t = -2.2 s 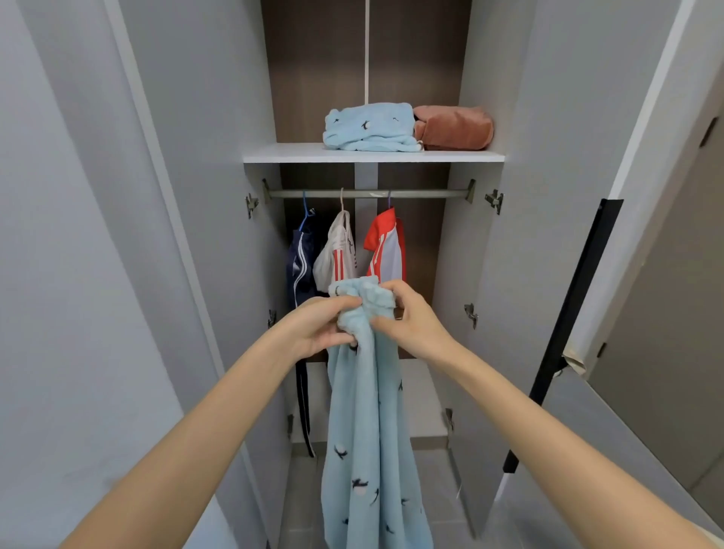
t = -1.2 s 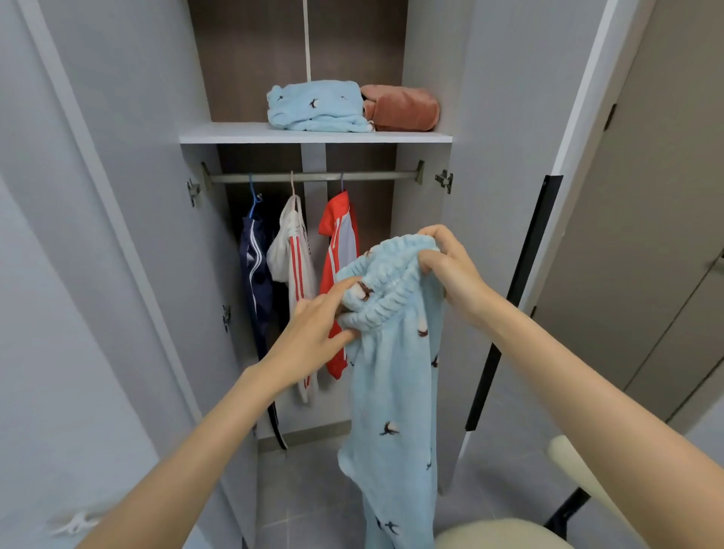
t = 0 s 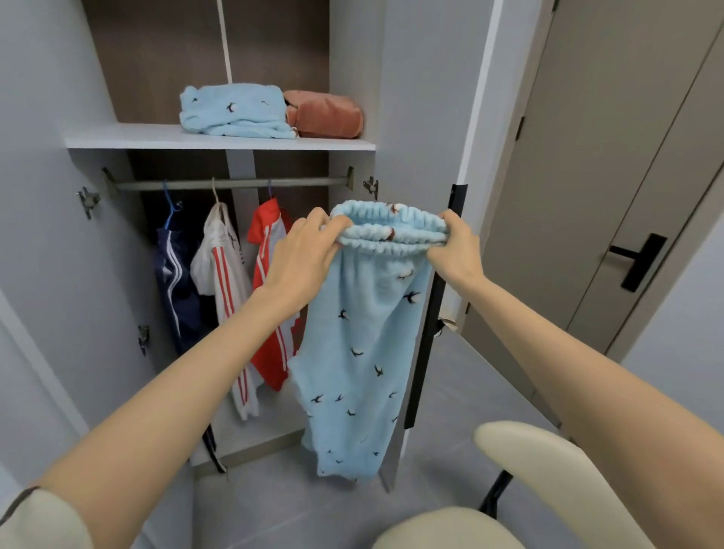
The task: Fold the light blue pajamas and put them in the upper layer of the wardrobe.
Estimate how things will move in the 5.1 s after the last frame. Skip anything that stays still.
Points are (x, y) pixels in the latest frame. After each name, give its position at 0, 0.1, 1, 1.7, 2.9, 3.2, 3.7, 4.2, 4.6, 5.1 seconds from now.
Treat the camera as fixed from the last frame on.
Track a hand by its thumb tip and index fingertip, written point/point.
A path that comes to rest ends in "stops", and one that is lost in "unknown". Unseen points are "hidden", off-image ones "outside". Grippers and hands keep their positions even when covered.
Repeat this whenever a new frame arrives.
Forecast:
light blue pajama pants: (364, 334) (390, 340) outside outside outside outside outside outside outside outside
left hand: (338, 238)/(343, 226) (358, 256)/(363, 244) outside outside outside outside outside outside outside outside
right hand: (442, 252)/(440, 241) (462, 267)/(456, 257) outside outside outside outside outside outside outside outside

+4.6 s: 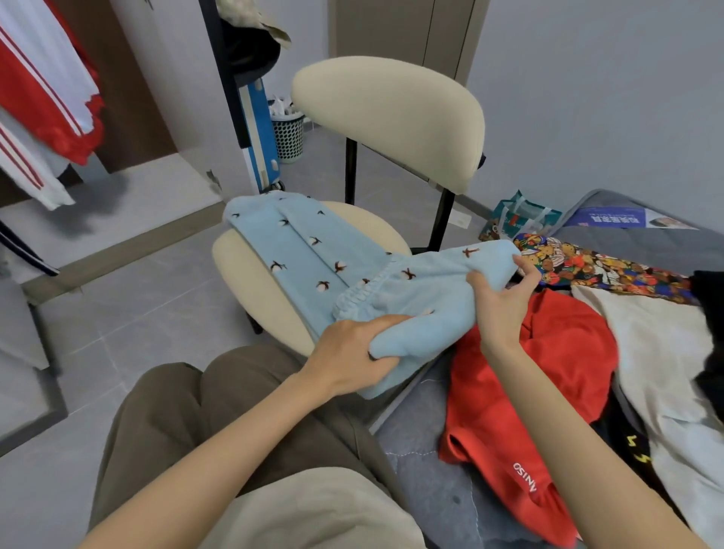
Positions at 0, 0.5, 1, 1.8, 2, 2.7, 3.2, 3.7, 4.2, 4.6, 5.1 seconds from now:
light blue pajama pants: (373, 292) (343, 260) (324, 251) (327, 259) (324, 251) (315, 255) (330, 283) (312, 256) stops
left hand: (392, 349)/(411, 312) (303, 248)/(293, 238) (302, 253)/(280, 255) (327, 275)/(311, 251) (351, 309)/(330, 261) (304, 298)/(314, 273) (276, 264)/(269, 255) (240, 221)/(227, 211) (293, 245)/(279, 219) (289, 240)/(261, 225) (287, 236)/(247, 227)
right hand: (476, 271)/(509, 259) (378, 199)/(383, 190) (345, 250)/(343, 231) (352, 270)/(343, 248) (357, 308)/(347, 263) (357, 284)/(343, 270) (346, 257)/(339, 251) (322, 233)/(309, 211) (310, 236)/(304, 214) (316, 231)/(330, 210) (318, 229)/(343, 213)

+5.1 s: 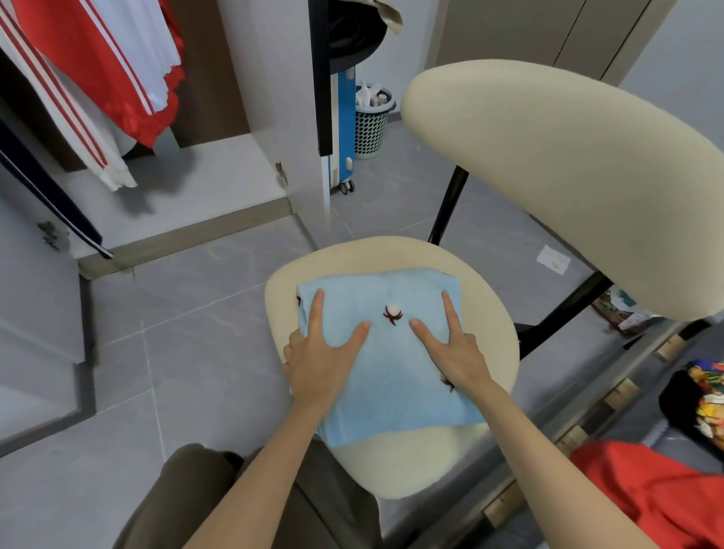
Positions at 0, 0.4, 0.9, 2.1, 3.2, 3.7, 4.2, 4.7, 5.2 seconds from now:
light blue pajama pants: (390, 357) (386, 359) (357, 327) hidden hidden hidden hidden hidden hidden
left hand: (367, 318)/(314, 288) (354, 308)/(321, 300) (314, 272)/(294, 266) unknown
right hand: (411, 315)/(446, 287) (412, 320)/(448, 295) (387, 279)/(412, 260) unknown

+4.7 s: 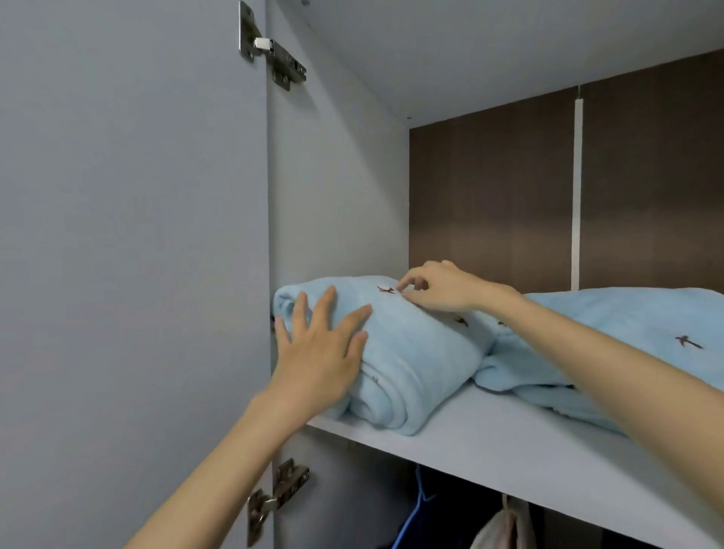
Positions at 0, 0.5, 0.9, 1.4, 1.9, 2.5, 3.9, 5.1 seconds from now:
light blue pajama pants: (390, 345) (374, 341) (397, 330) (405, 333) (406, 340) (392, 335) (392, 335) hidden
left hand: (364, 327)/(367, 288) (375, 382)/(380, 311) (410, 363)/(402, 306) (410, 283)/(409, 274) (394, 304)/(396, 298) (530, 281)/(529, 267) outside unknown
right hand: (399, 291)/(393, 288) (404, 340)/(390, 301) (433, 322)/(424, 303) (452, 289)/(448, 279) (430, 303)/(425, 298) (590, 287)/(584, 281) unknown

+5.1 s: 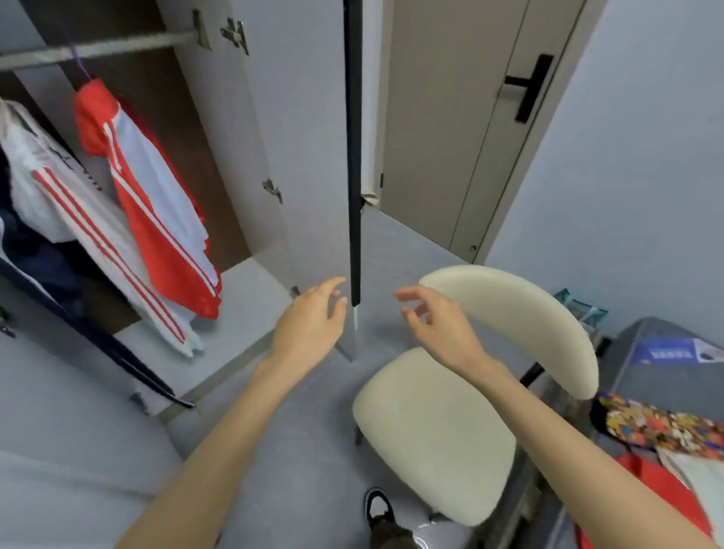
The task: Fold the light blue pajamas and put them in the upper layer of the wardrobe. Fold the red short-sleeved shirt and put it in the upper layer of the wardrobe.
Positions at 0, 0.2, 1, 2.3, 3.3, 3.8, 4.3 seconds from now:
red short-sleeved polo shirt: (656, 498) (656, 498) (656, 498) (603, 527) (471, 508) (506, 526) (486, 526)
left hand: (342, 296)/(342, 276) (426, 330)/(428, 308) (635, 458)/(636, 444) (567, 473)/(568, 444) (467, 432)/(471, 420) (476, 460)/(471, 423) (462, 440)/(465, 447)
right hand: (406, 309)/(395, 294) (494, 363)/(484, 348) outside/(685, 536) (606, 468)/(607, 463) (462, 502)/(471, 474) (511, 464)/(523, 457) (500, 524)/(502, 469)

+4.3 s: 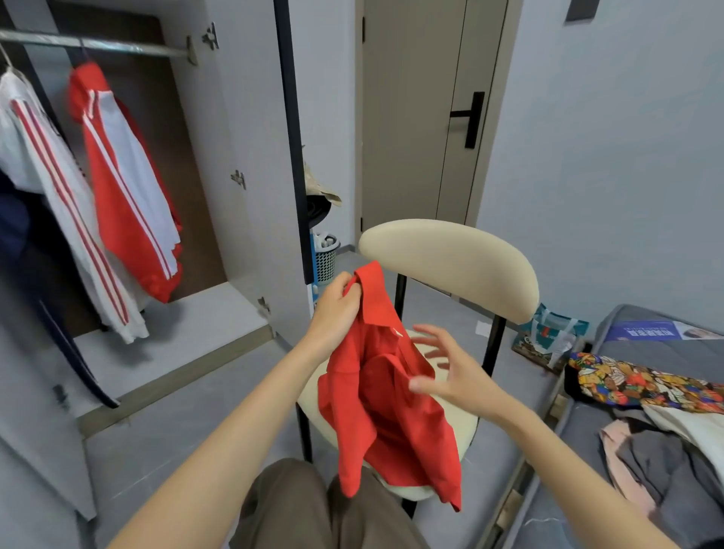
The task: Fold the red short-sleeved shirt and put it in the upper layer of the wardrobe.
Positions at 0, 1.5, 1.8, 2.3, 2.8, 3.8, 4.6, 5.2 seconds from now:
red short-sleeved polo shirt: (387, 391) (362, 301) (398, 227) (383, 360) (383, 385) (384, 432) (392, 428) (385, 428)
left hand: (358, 282)/(363, 295) (197, 54)/(218, 70) outside (299, 222)/(303, 226) (337, 300)/(339, 300) (414, 403)/(416, 382) (415, 393)/(415, 373) (310, 373)/(303, 372)
right hand: (403, 384)/(411, 329) (504, 55)/(501, 57) outside (458, 224)/(455, 234) (431, 302)/(434, 308) (466, 404)/(469, 416) (473, 398)/(470, 387) (366, 381)/(359, 370)

